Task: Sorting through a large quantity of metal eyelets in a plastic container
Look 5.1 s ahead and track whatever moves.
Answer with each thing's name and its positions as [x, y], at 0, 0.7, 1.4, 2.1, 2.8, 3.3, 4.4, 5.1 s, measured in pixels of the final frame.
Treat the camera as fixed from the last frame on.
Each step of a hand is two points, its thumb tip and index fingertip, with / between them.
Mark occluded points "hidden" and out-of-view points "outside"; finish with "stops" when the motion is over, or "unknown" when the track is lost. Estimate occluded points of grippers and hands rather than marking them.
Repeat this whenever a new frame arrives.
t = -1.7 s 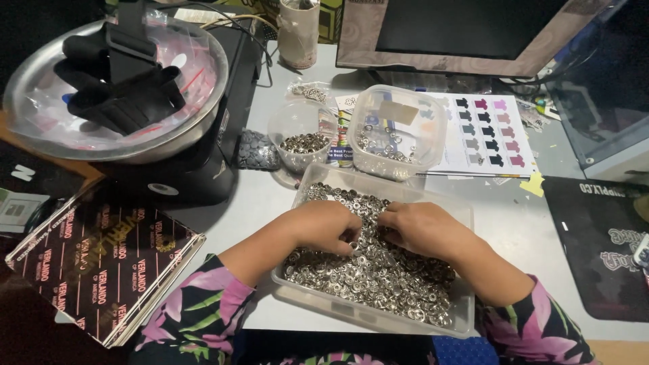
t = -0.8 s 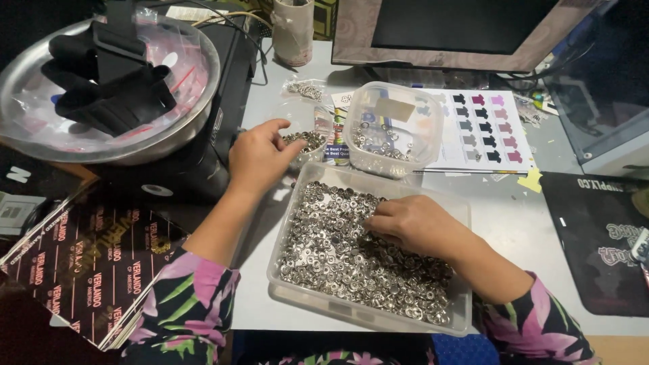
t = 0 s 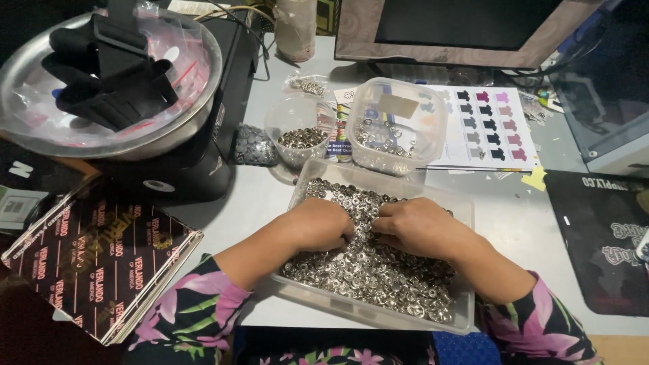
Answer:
small silver eyelet: hidden [368, 218] [429, 162] [428, 145] hidden hidden hidden hidden
small silver eyelet: hidden hidden hidden hidden [378, 216] [418, 148] hidden hidden
left hand: [341, 243]/[347, 242] [360, 221]/[368, 221] [342, 213]/[349, 212] [337, 226]/[342, 226] [371, 225]/[383, 216] [333, 224]/[346, 223] [359, 223]/[352, 233] [366, 223]/[350, 235]
right hand: [384, 240]/[381, 233] [372, 227]/[379, 223] [426, 169]/[428, 173] [430, 145]/[431, 142] [380, 217]/[383, 218] [422, 149]/[422, 146] [376, 220]/[379, 217] [372, 219]/[369, 216]

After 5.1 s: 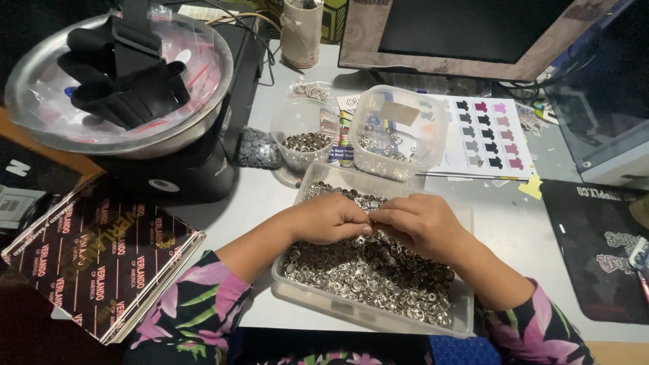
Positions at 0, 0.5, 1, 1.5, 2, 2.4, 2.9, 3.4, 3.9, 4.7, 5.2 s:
small silver eyelet: [370, 218] [418, 155] hidden hidden hidden hidden hidden hidden hidden hidden hidden
small silver eyelet: hidden hidden hidden hidden hidden hidden hidden [368, 206] [418, 180] [432, 148] hidden
left hand: [369, 225]/[353, 237] [341, 214]/[349, 216] [338, 212]/[351, 210] [341, 215]/[348, 221] [344, 214]/[351, 215] [335, 225]/[340, 224] [332, 215]/[342, 219] [363, 211]/[371, 207] [356, 214]/[382, 197] [329, 211]/[333, 207] [367, 214]/[373, 223]
right hand: [376, 221]/[373, 218] [422, 158]/[421, 155] [411, 167]/[409, 164] [409, 170]/[407, 167] [407, 175]/[404, 174] [403, 182]/[400, 183] [401, 183]/[400, 187] [395, 196]/[393, 194] [425, 183]/[422, 186] [436, 150]/[435, 148] [387, 214]/[385, 205]

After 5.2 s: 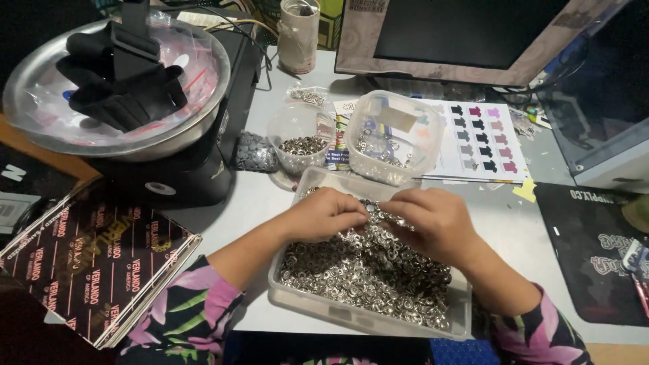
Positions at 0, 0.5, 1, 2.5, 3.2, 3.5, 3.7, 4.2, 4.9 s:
left hand: [364, 218]/[370, 226] [354, 240]/[365, 234] [340, 249]/[343, 249] [334, 255]/[342, 251] [338, 245]/[347, 247] [339, 236]/[348, 231] [338, 234]/[348, 225] [335, 247]/[346, 240] [349, 239]/[352, 239]
right hand: [383, 217]/[381, 208] [384, 252]/[377, 234] [412, 247]/[390, 245] [412, 233]/[403, 236] [400, 245]/[391, 246] [417, 232]/[410, 233] [423, 245]/[417, 242] [411, 282]/[388, 265] [392, 255]/[384, 258]

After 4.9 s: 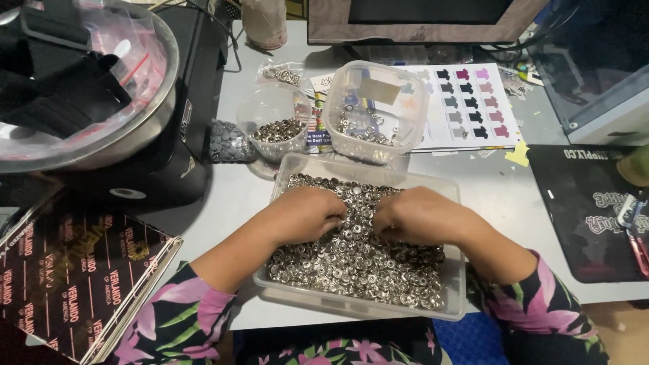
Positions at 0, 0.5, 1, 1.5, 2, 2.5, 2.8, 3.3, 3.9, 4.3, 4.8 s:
small silver eyelet: hidden hidden hidden hidden hidden hidden hidden [372, 229] [410, 133] hidden hidden
small silver eyelet: hidden hidden hidden hidden hidden hidden hidden hidden [346, 222] [366, 149] [368, 144]
left hand: [337, 222]/[341, 222] [335, 232]/[338, 227] [333, 203]/[340, 203] [334, 209]/[341, 207] [335, 231]/[352, 225] [331, 232]/[340, 231] [339, 219]/[345, 217] [342, 224]/[345, 224] [344, 224]/[345, 225] [359, 157]/[363, 159] [362, 148]/[364, 147]
right hand: [384, 235]/[376, 238] [389, 248]/[380, 251] [393, 239]/[386, 242] [390, 247]/[380, 243] [392, 246]/[388, 244] [396, 240]/[392, 238] [392, 243]/[390, 243] [390, 244]/[389, 246] [417, 136]/[406, 134] [406, 145]/[395, 143] [404, 146]/[394, 148]

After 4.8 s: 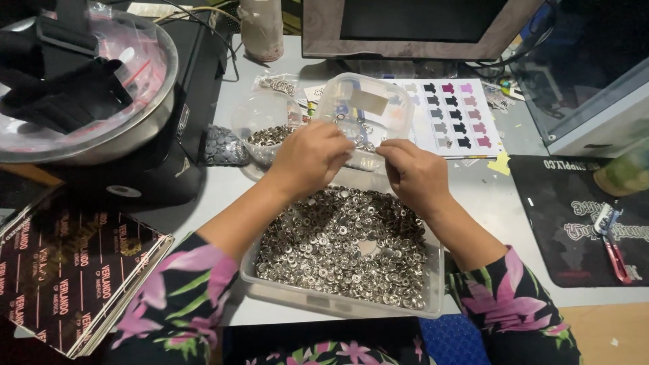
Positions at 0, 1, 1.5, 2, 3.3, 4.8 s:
left hand: [348, 153]/[350, 153] [316, 234]/[325, 225] [310, 223]/[326, 206] [307, 226]/[322, 215] [318, 212]/[335, 203] [327, 228]/[330, 226]
right hand: [388, 152]/[378, 154] [377, 240]/[369, 239] [377, 227]/[371, 226] [368, 227]/[355, 227] [373, 222]/[358, 217] [388, 247]/[387, 248]

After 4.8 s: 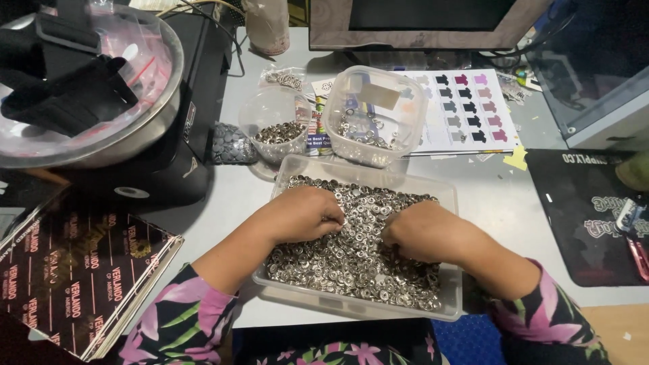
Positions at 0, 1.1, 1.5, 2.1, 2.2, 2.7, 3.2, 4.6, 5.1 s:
left hand: [338, 228]/[342, 226] [332, 230]/[338, 221] [329, 233]/[337, 223] [323, 234]/[337, 223] [323, 233]/[336, 222] [323, 234]/[337, 221] [328, 234]/[337, 221] [326, 236]/[334, 223] [322, 232]/[330, 228]
right hand: [401, 246]/[400, 247] [418, 131]/[413, 128] [403, 195]/[393, 190] [407, 235]/[394, 233] [416, 233]/[399, 230] [398, 219]/[391, 220] [403, 226]/[404, 235] [405, 126]/[396, 120] [396, 175]/[387, 179]

